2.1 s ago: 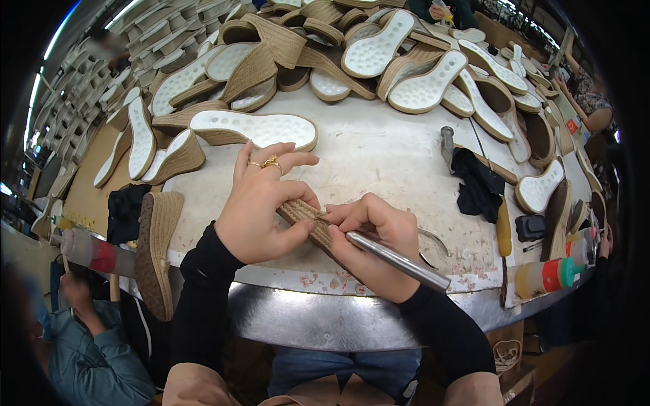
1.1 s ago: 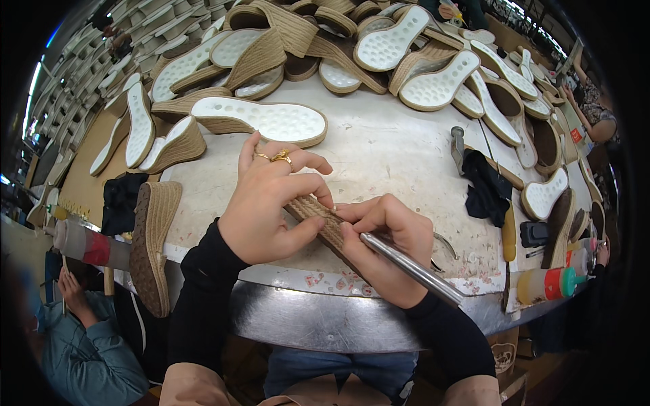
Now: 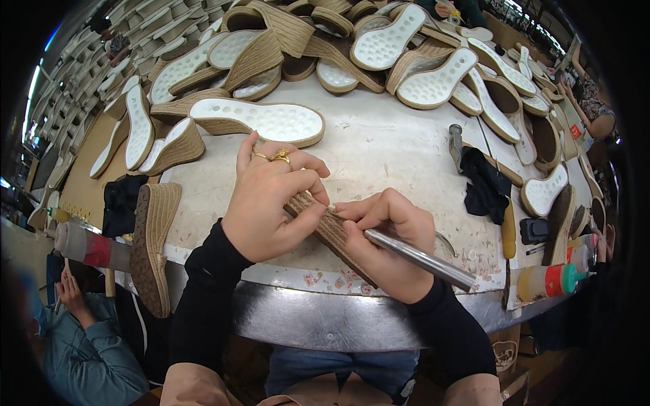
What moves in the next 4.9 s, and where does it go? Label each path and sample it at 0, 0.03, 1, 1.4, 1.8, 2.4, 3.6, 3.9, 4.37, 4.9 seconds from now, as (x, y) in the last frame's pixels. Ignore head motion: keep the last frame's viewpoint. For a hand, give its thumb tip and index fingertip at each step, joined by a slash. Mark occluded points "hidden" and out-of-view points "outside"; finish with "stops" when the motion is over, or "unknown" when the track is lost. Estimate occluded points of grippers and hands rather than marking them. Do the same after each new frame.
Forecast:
jute-wrapped wedge sole: (324, 224) (324, 224) (320, 240) stops
awl with silver metal handle: (408, 255) (406, 256) (413, 195) (417, 225) (417, 243) (420, 259) (424, 265) (414, 268) (415, 245) (379, 166)
left hand: (316, 210)/(312, 208) (316, 212)/(312, 207) (307, 232)/(318, 208) (316, 226)/(318, 169) (314, 230)/(318, 171) (312, 233)/(317, 172) (318, 223)/(316, 172) (318, 225)/(317, 172) (317, 224)/(315, 172) (315, 227)/(312, 175)
right hand: (345, 226)/(360, 228) (344, 226)/(359, 228) (367, 208)/(375, 199) (354, 231)/(367, 220) (352, 238)/(368, 233) (351, 243)/(368, 242) (355, 239)/(374, 246) (349, 244)/(367, 248) (346, 234)/(365, 232) (343, 182)/(354, 169)

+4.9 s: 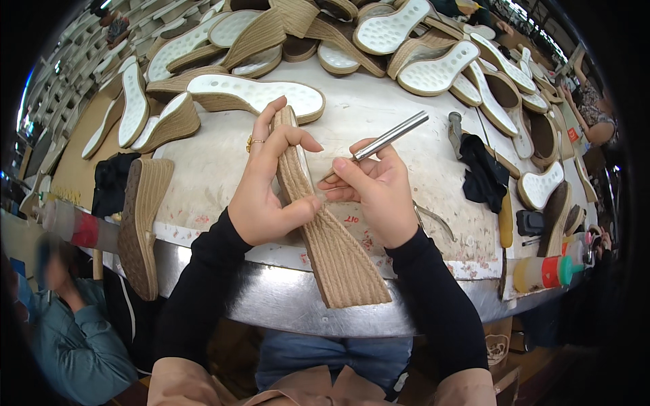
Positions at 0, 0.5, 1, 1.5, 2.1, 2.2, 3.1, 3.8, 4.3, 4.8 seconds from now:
awl with silver metal handle: (378, 145) (384, 164) (385, 161) (383, 166) (370, 160) (385, 160) (396, 185) (410, 198) (412, 204) (409, 194)
left hand: (311, 203)/(309, 150) (308, 221)/(309, 193) (315, 224)/(312, 202) (318, 222)/(315, 202) (318, 220)/(317, 203) stops
right hand: (340, 159)/(351, 148) (352, 177)/(357, 162) (347, 179)/(356, 164) (354, 182)/(356, 167) (344, 171)/(347, 164) (354, 167)/(362, 159) (360, 191)/(373, 179) (357, 201)/(381, 185) (352, 207)/(374, 190) (355, 200)/(373, 188)

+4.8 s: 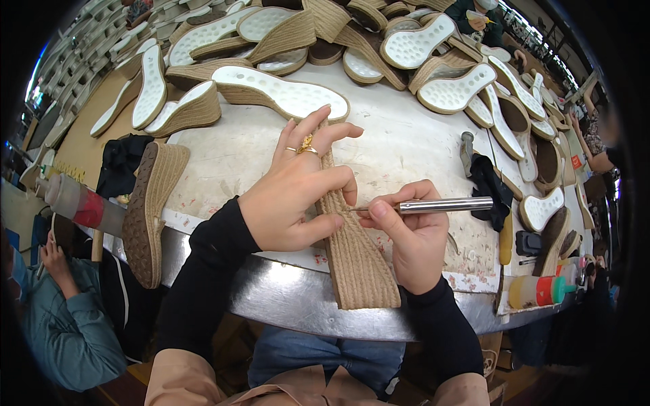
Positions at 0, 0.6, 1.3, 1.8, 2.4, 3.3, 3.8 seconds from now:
awl with silver metal handle: (427, 206) (427, 224) (426, 214) (435, 205) (429, 206) (421, 251) (484, 216)
left hand: (333, 219)/(337, 206) (336, 222)/(338, 209) (337, 213)/(342, 199) (332, 214)/(339, 202) (334, 226)/(339, 205) (332, 214)/(345, 144) (343, 214)/(335, 148)
right hand: (376, 206)/(393, 197) (364, 217)/(383, 207) (365, 214)/(384, 204) (378, 203)/(396, 193) (369, 209)/(386, 199) (356, 226)/(379, 229) (427, 190)/(450, 192)

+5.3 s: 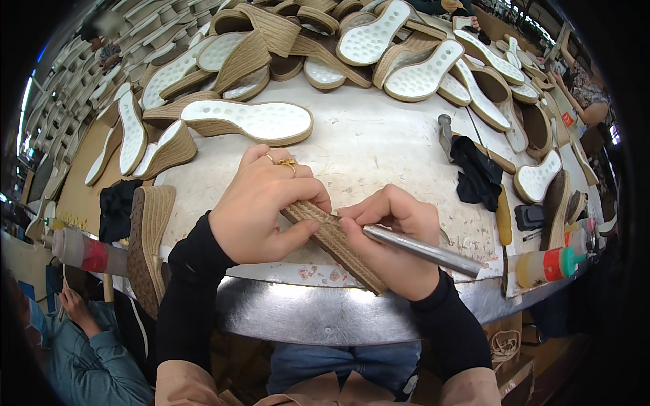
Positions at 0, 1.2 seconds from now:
awl with silver metal handle: (410, 246) (410, 227)

